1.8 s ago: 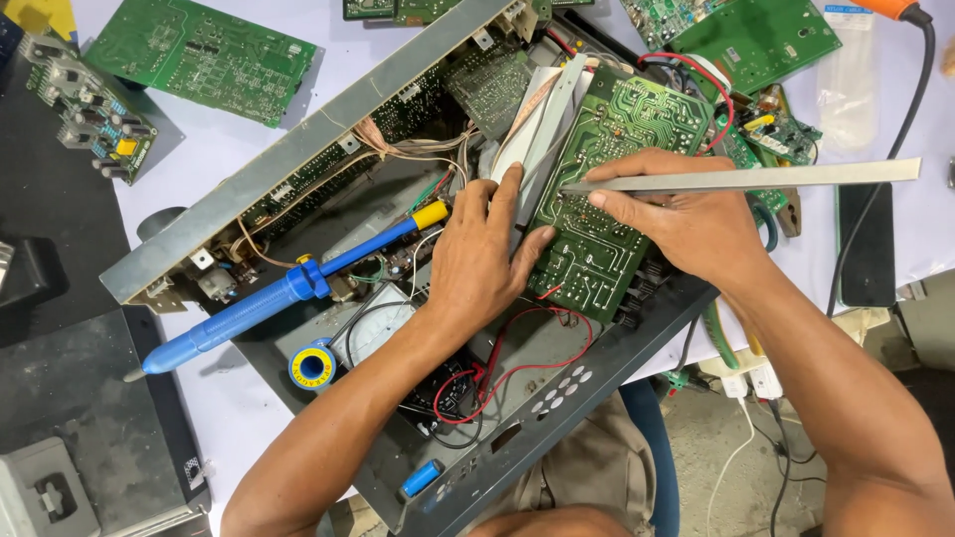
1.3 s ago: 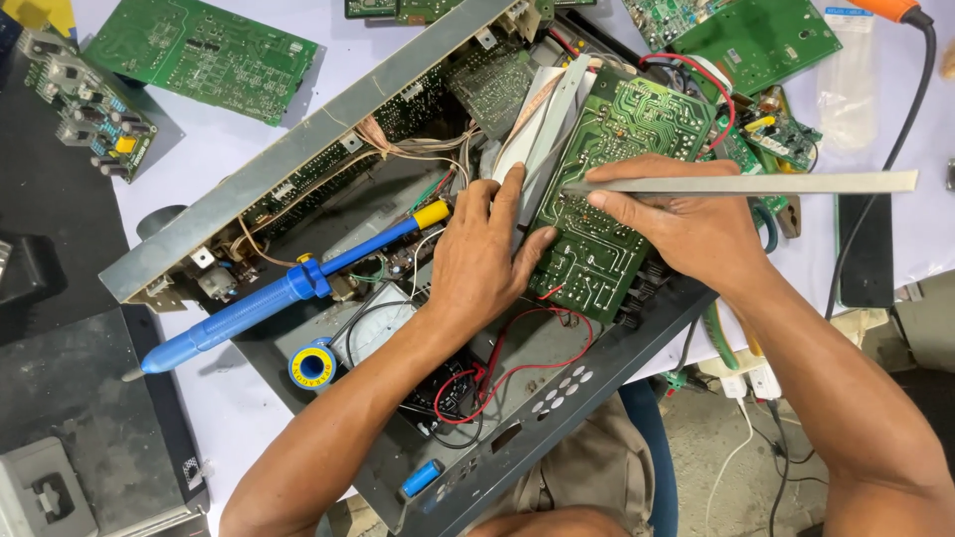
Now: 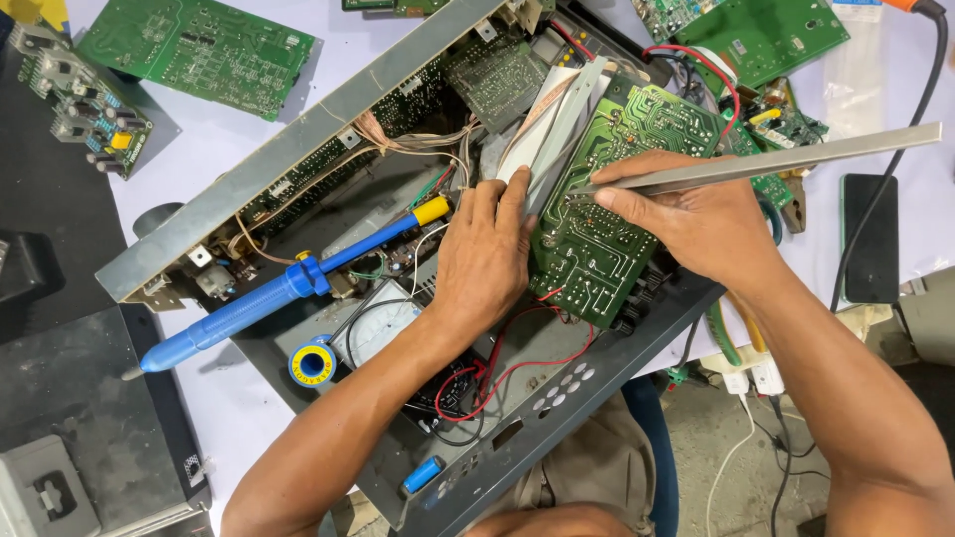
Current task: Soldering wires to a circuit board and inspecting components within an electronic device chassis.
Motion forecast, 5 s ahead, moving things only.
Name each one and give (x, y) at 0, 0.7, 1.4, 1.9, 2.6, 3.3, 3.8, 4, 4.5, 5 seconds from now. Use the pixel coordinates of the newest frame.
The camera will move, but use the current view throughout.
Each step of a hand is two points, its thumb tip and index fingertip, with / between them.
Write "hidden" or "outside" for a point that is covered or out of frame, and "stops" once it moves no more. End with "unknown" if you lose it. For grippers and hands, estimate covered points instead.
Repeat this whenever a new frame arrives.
long metal tweezers: (755, 164) (764, 175) (768, 103) (750, 110) (756, 150) (757, 160) (758, 138) (756, 155) (768, 173) (757, 169)
right hand: (601, 195)/(600, 181) (602, 194)/(602, 183) (607, 177)/(613, 177) (603, 187)/(599, 176) (604, 196)/(603, 191) (602, 198)/(602, 192) stops

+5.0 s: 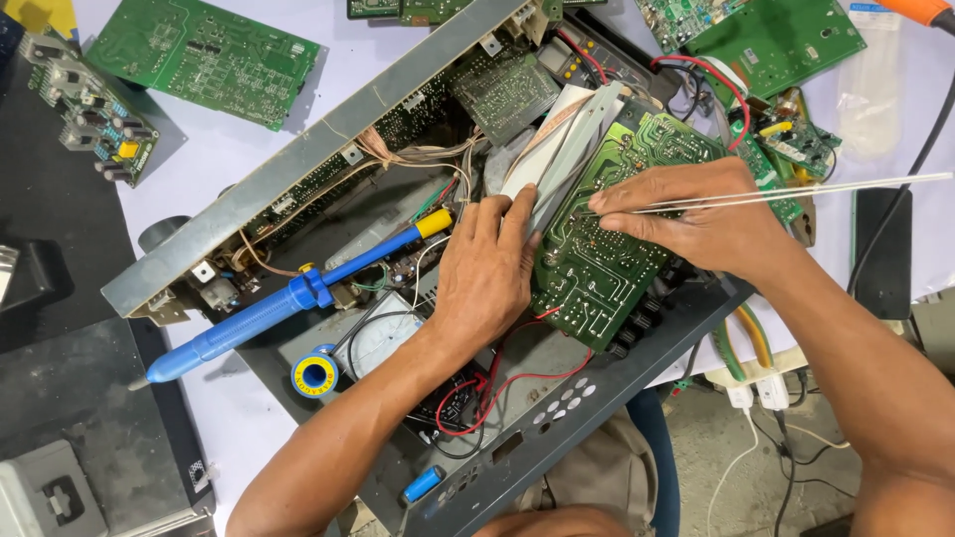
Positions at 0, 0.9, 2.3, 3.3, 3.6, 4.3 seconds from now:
long metal tweezers: (766, 195) (768, 181) (764, 171) (772, 181) (766, 195) (770, 183)

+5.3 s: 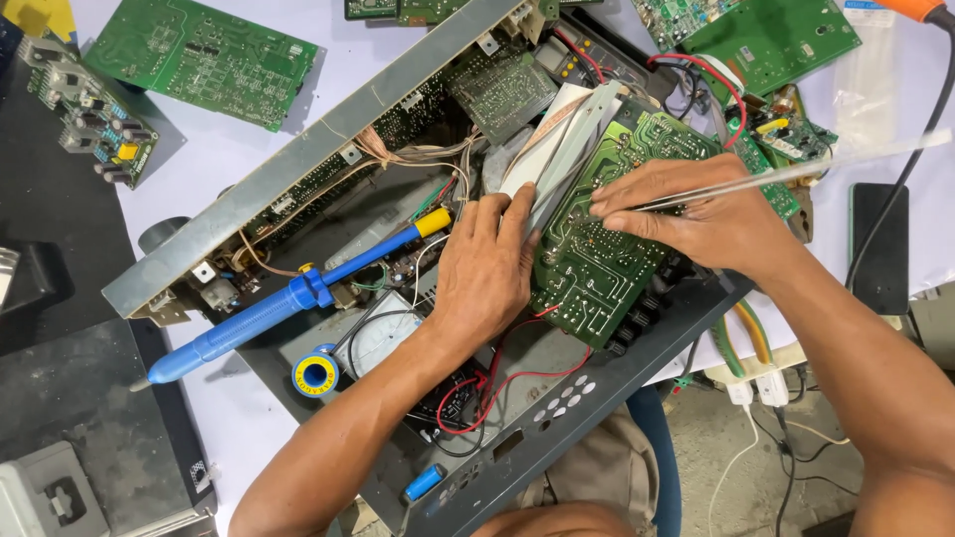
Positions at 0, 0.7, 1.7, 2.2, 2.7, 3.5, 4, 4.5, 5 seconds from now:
long metal tweezers: (768, 178) (778, 191) (779, 184) (788, 190) (787, 184) (795, 191) (800, 184) (793, 190) (781, 199)
right hand: (608, 221)/(604, 215) (613, 211)/(612, 202) (615, 230)/(604, 210) (625, 190)/(625, 182) (627, 189)/(625, 181) (650, 168)/(656, 160) (659, 154)/(663, 152) stops

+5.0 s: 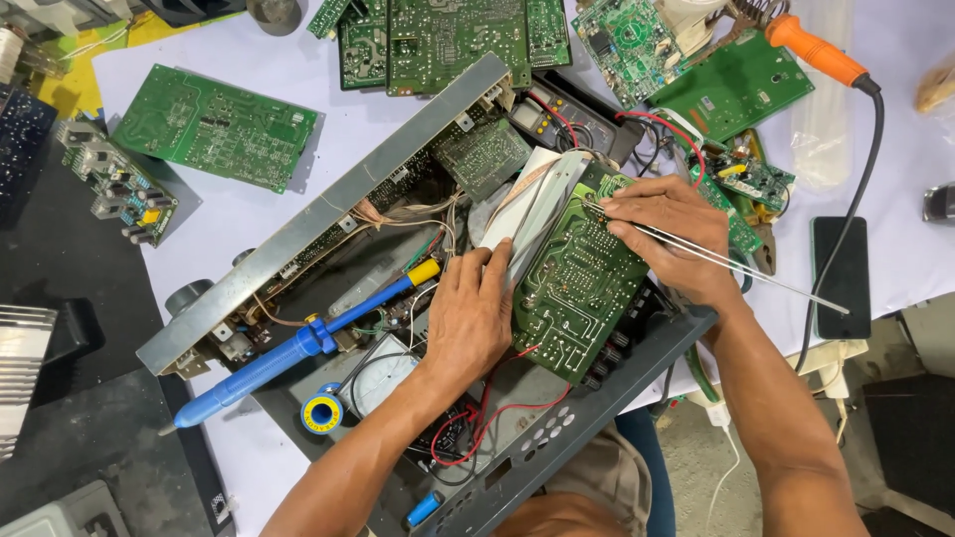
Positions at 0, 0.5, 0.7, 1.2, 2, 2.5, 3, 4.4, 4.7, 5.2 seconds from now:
long metal tweezers: (718, 258) (729, 248) (727, 249) (724, 251) (723, 253) (763, 238) (779, 216) (703, 263) (692, 258) (704, 256)
green circuit board with metal heatsink: (579, 268) (580, 269) (580, 270) (580, 270) (581, 270) (584, 269) (581, 270) (557, 259) stops
left hand: (509, 282)/(507, 242) (509, 283)/(505, 242) (507, 282)/(506, 242) (509, 282)/(508, 242) (509, 282)/(507, 243) (509, 283)/(508, 247) (482, 310)/(481, 255) (485, 272)/(468, 254) stops
right hand: (612, 217)/(611, 214) (614, 216)/(613, 213) (612, 216)/(612, 212) (616, 215)/(616, 212) (615, 214)/(616, 212) (645, 198)/(642, 197) (653, 216)/(645, 194) (576, 233)/(573, 220) (578, 222)/(572, 215) (580, 223)/(571, 216)

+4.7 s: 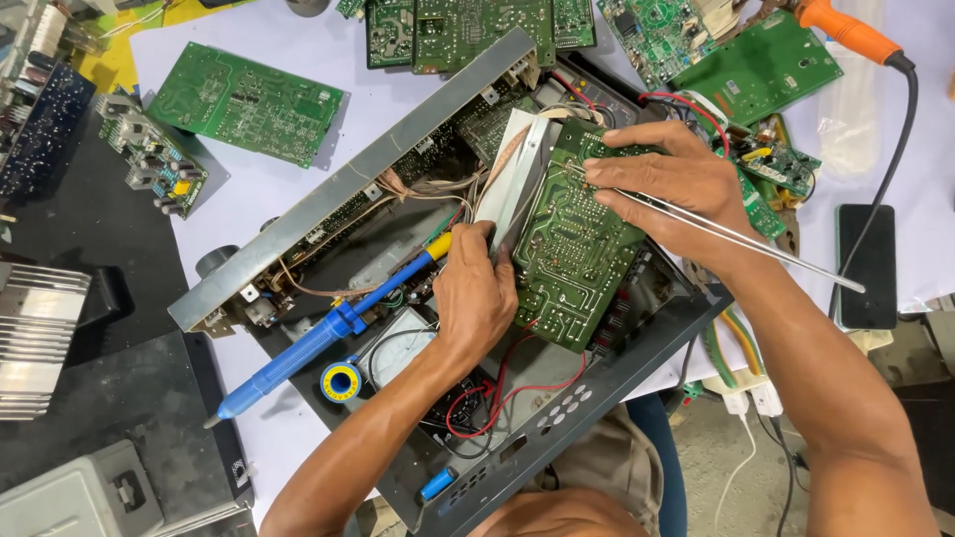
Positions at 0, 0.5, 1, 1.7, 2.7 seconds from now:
long metal tweezers: (713, 227) (726, 223) (731, 231) (711, 253) (711, 241)
right hand: (598, 193)/(593, 184) (601, 192)/(592, 184) (590, 218)/(586, 208) (579, 229)/(576, 218) (576, 229)/(570, 219)

